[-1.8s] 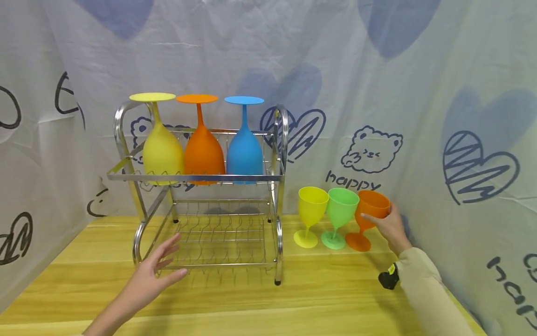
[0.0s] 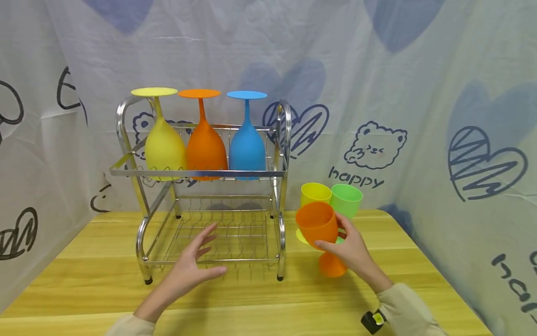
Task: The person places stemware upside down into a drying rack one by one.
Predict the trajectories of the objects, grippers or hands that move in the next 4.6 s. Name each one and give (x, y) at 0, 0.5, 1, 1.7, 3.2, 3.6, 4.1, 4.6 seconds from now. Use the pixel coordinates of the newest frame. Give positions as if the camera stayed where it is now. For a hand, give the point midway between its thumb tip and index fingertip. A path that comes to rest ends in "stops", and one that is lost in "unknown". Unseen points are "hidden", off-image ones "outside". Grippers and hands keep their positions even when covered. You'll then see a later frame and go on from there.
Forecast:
orange plastic goblet: (321, 232) (298, 240) (279, 249) (277, 255) (273, 230) (275, 229) (275, 231) (271, 233)
left hand: (223, 240) (235, 237) (258, 240) (264, 249) (243, 229) (245, 229) (211, 222) (142, 215)
right hand: (319, 222) (294, 230) (274, 244) (270, 250) (274, 224) (275, 224) (273, 226) (267, 230)

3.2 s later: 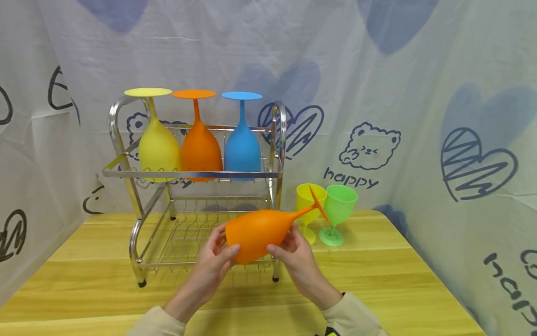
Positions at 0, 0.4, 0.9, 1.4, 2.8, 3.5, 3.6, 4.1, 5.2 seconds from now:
orange plastic goblet: (268, 231) (271, 230) (270, 232) (266, 234) (208, 226) (178, 230) (178, 229) (176, 229) (173, 229)
left hand: (239, 230) (241, 230) (206, 223) (135, 216) (144, 226) stops
right hand: (269, 225) (270, 225) (268, 227) (263, 231) (209, 225) (181, 227) (181, 227) (180, 226) (191, 221)

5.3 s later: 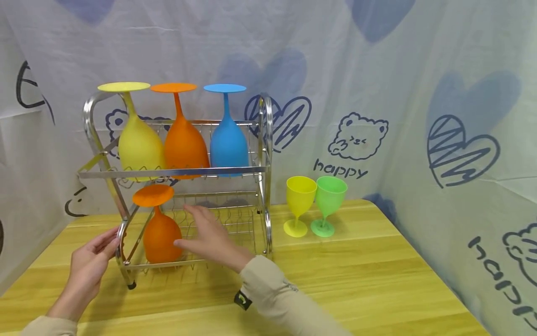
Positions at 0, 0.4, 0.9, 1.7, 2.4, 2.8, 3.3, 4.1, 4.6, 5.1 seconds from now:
green plastic goblet: (328, 202) (328, 202) (328, 202) (328, 202) (328, 203) (332, 204) (318, 206) (271, 224) (257, 232) (254, 238)
left hand: (130, 227) (117, 227) (123, 223) (177, 230) (196, 239) (191, 234) (197, 230) (225, 226) (236, 225) (246, 226)
right hand: (182, 221) (223, 232) (302, 204) (332, 190) (329, 196) (333, 194) (319, 195) (272, 216) (258, 226) (252, 233)

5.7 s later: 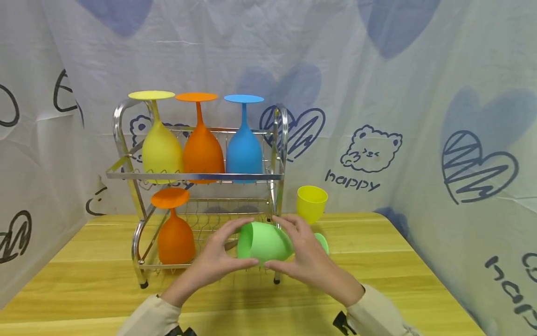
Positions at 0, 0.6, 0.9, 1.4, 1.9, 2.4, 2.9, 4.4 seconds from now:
green plastic goblet: (274, 243) (267, 227) (271, 228) (274, 228) (277, 228) (276, 231) (266, 230) (213, 231)
left hand: (255, 235) (234, 223) (236, 224) (241, 224) (225, 224) (138, 220) (138, 236) (142, 233)
right hand: (268, 237) (283, 241) (281, 227) (279, 222) (282, 221) (278, 223) (264, 223) (210, 224)

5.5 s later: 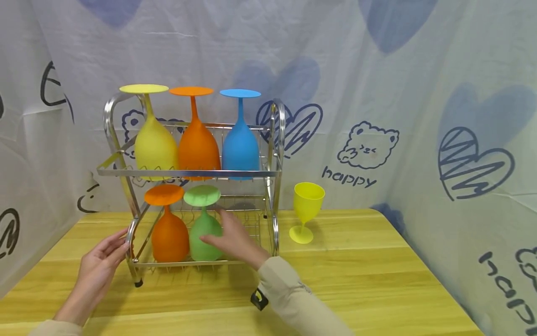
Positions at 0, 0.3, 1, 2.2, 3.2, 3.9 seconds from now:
yellow plastic goblet: (306, 208) (306, 208) (306, 208) (306, 209) (312, 217) (287, 236)
left hand: (136, 231) (138, 231) (157, 235) (212, 255) (223, 238) (254, 233)
right hand: (208, 217) (219, 220) (280, 208) (307, 202) (310, 211) (285, 233)

